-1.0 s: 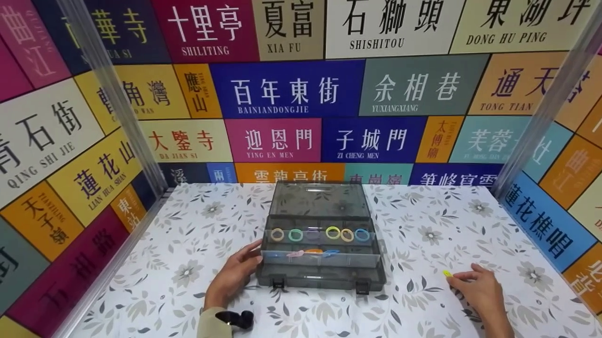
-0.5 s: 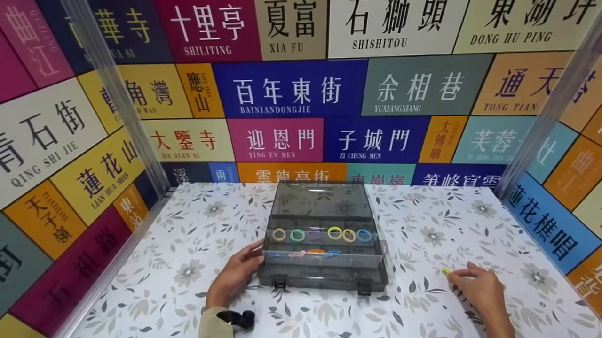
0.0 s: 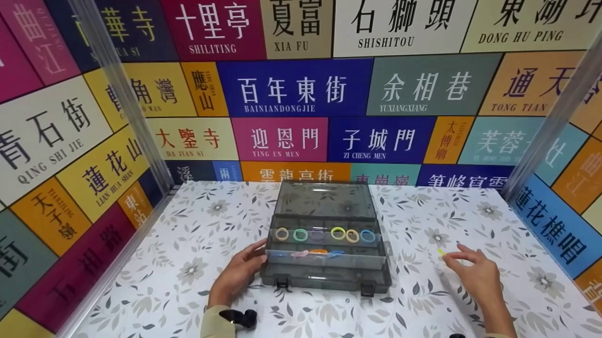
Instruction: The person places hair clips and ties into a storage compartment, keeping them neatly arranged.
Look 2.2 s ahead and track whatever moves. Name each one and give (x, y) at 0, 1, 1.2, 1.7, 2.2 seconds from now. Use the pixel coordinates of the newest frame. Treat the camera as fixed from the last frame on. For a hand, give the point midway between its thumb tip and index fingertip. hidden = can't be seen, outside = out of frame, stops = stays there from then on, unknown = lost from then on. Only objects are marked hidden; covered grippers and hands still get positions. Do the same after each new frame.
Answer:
small yellow hair clip: (440, 252) (372, 222) (362, 227) (351, 240) (349, 246)
right hand: (449, 250) (382, 222) (372, 225) (362, 238) (359, 243)

